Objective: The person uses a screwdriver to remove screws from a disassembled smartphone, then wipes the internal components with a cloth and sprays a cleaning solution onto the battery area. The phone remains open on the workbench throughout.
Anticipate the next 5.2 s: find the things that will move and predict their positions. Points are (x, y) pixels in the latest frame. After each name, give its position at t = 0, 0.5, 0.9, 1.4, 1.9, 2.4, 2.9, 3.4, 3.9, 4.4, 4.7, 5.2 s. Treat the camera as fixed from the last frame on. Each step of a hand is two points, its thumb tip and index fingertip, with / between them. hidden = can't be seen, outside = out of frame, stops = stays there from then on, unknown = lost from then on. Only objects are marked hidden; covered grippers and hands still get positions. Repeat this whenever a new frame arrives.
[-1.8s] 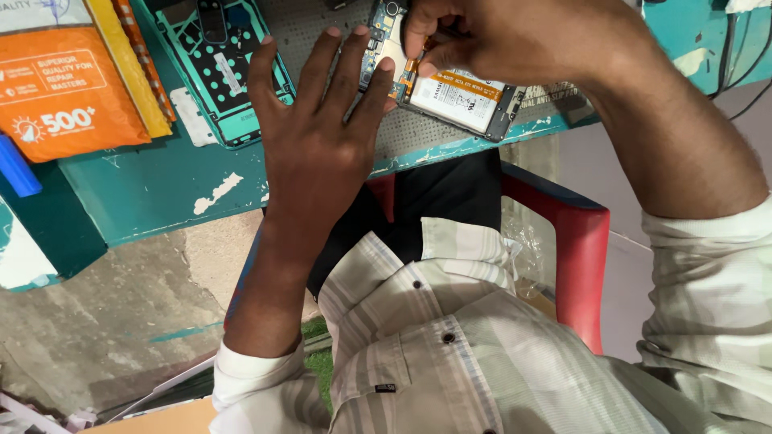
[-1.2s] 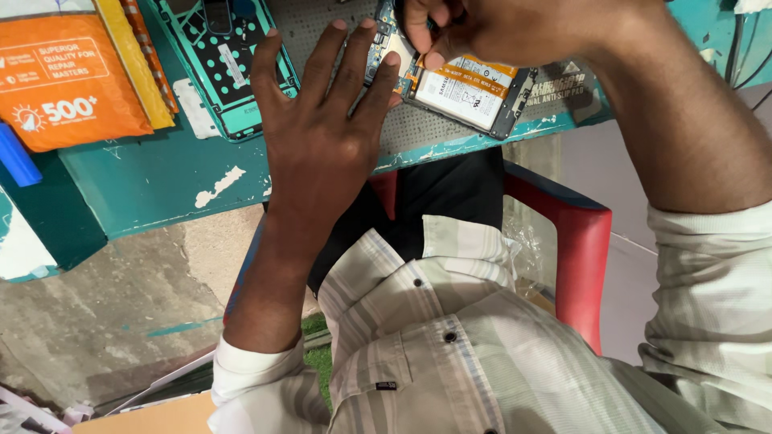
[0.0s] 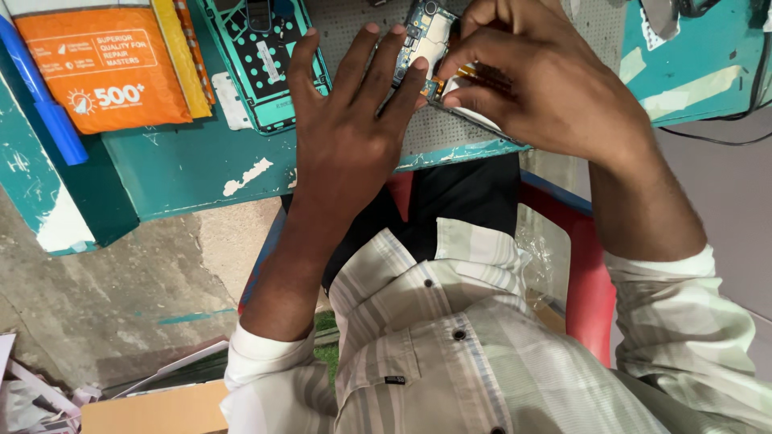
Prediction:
opened smartphone with exposed battery: (464, 75) (457, 73) (462, 77) (469, 67) (486, 81) (540, 94) (539, 58) (551, 63) (511, 47) (497, 45) (467, 48) (488, 48)
left hand: (419, 99)/(416, 67) (415, 98)/(413, 67) (415, 99)/(411, 70) (419, 103)/(413, 64) (425, 116)/(418, 58) (474, 243)/(465, 56) (554, 189)/(553, 32) (549, 163)/(556, 18) (495, 132)/(493, 46) (476, 132)/(475, 51) (441, 122)/(447, 73) (467, 131)/(472, 44)
right hand: (446, 111)/(447, 78) (439, 104)/(435, 71) (443, 92)/(439, 72) (487, 145)/(513, 34) (488, 146)/(590, 45) (499, 185)/(626, 117) (469, 175)/(566, 88) (512, 132)/(589, 42) (508, 100)/(574, 28) (483, 113)/(545, 63) (499, 88)/(564, 40) (526, 55)/(569, 32)

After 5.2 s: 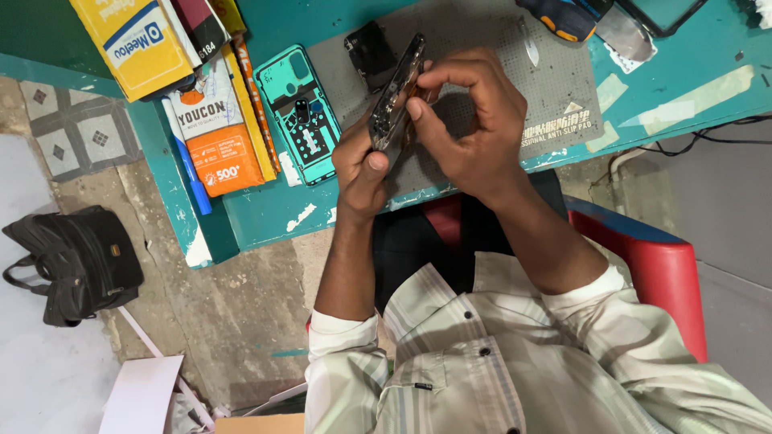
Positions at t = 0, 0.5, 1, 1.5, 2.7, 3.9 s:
opened smartphone with exposed battery: (397, 99) (400, 98) (371, 99) (374, 104) (402, 106) (358, 90)
left hand: (375, 154)/(402, 97) (374, 152)/(406, 115) (323, 108)/(392, 69) (352, 105)/(387, 76) (359, 136)/(406, 118) (300, 100)/(371, 59)
right hand: (411, 99)/(428, 80) (413, 102)/(435, 93) (420, 132)/(423, 112) (391, 145)/(397, 104) (397, 123)/(413, 106) (398, 182)/(388, 145)

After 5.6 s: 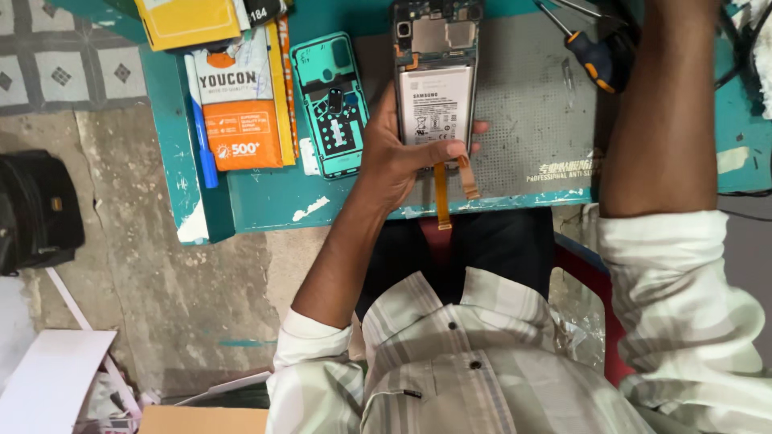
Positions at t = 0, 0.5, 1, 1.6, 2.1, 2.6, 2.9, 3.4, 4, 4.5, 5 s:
opened smartphone with exposed battery: (435, 78) (432, 81) (428, 79) (426, 84) (423, 86) (421, 85) (419, 85) (422, 87) (422, 88) (416, 108) (403, 113)
thin black plastic sheet: hidden (585, 56) (620, 89) (581, 116) (537, 155) (542, 143) (550, 128) (560, 108) (560, 110) (526, 139) (518, 109)
left hand: (462, 148)/(442, 81) (465, 142)/(435, 78) (463, 147)/(433, 76) (463, 148)/(430, 82) (462, 146)/(424, 83) (462, 144)/(424, 84) (463, 143)/(421, 79) (463, 143)/(424, 79) (463, 147)/(425, 83) (391, 130)/(442, 80) (340, 106)/(421, 71)

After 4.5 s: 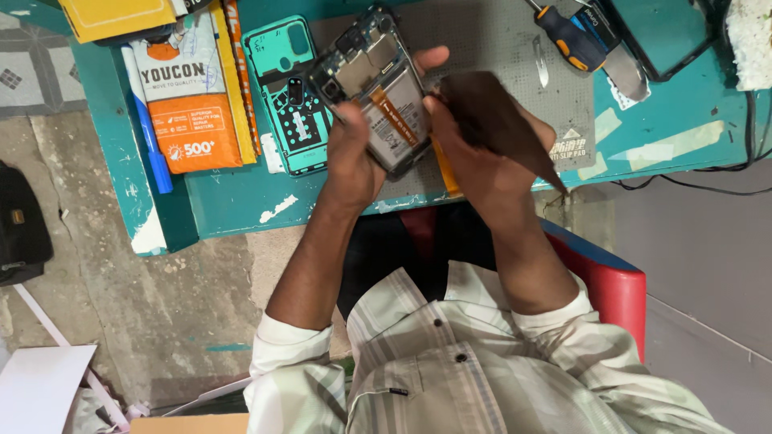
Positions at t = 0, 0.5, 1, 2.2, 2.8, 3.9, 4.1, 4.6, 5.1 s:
opened smartphone with exposed battery: (376, 92) (364, 99) (364, 101) (367, 105) (366, 102) (362, 103) (360, 103) (354, 96) (353, 97)
thin black plastic sheet: (497, 121) (486, 88) (470, 78) (493, 79) (498, 72) (567, 84) (529, 63) (532, 53) (508, 45)
left hand: (349, 117)/(404, 59) (293, 93)/(381, 51) (295, 88)/(384, 57) (292, 92)/(383, 59) (285, 79)/(386, 55) (278, 86)/(382, 60) (273, 80)/(381, 59) (272, 82)/(379, 49) (270, 75)/(376, 44)
right hand: (428, 109)/(440, 96) (414, 100)/(419, 72) (413, 104)/(417, 89) (414, 115)/(437, 125) (425, 100)/(424, 86) (605, 62)/(632, 56) (506, 85)/(551, 36) (564, 68)/(609, 36) (517, 37)/(532, 34)

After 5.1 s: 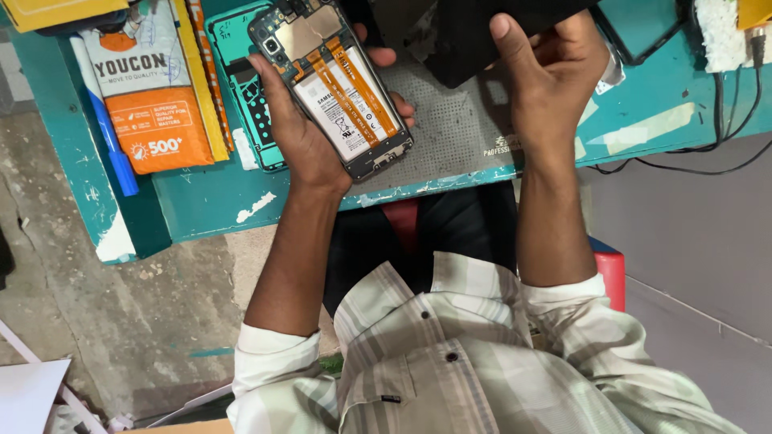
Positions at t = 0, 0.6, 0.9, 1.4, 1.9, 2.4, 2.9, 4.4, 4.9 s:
thin black plastic sheet: (489, 30) (537, 74) (525, 78) (545, 83) (522, 83) (470, 166) (442, 163) (412, 188) (405, 186)
left hand: (243, 65)/(354, 31) (243, 68)/(354, 38) (248, 71)/(358, 39) (240, 68)/(353, 38) (249, 70)/(359, 41) (261, 72)/(373, 52) (267, 74)/(367, 50) (274, 93)/(363, 53) (270, 108)/(359, 60)
right hand: (497, 21)/(512, 19) (467, 91)/(486, 81) (474, 91)/(507, 49) (589, 98)/(618, 66) (515, 91)/(524, 55) (464, 140)/(473, 123) (436, 133)/(441, 108) (400, 123)/(398, 101) (388, 137)/(391, 102)

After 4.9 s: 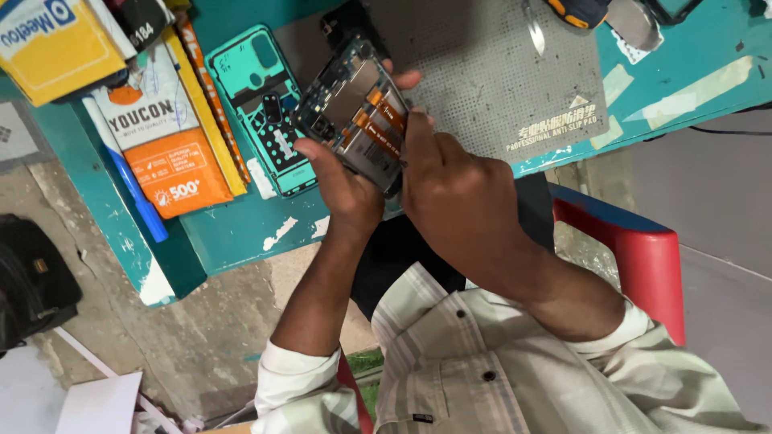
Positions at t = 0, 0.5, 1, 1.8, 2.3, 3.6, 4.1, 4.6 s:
opened smartphone with exposed battery: (359, 116) (356, 117) (352, 109) (355, 113) (354, 119) (373, 115) (396, 107) (403, 101)
thin black plastic sheet: (444, 205) (436, 204) (438, 207) (442, 211) (444, 201) (502, 188) (511, 182) (518, 172)
left hand: (295, 146)/(377, 74) (292, 140)/(371, 76) (293, 138)/(369, 69) (294, 130)/(372, 71) (279, 117)/(392, 89) (296, 101)/(393, 56) (332, 88)/(421, 53) (338, 91)/(422, 68)
right hand: (418, 152)/(418, 115) (415, 119)/(424, 133) (404, 120)/(419, 132) (404, 117)/(422, 130) (408, 101)/(408, 102) (434, 110)/(449, 95) (447, 103)/(445, 83) (460, 107)/(466, 82)

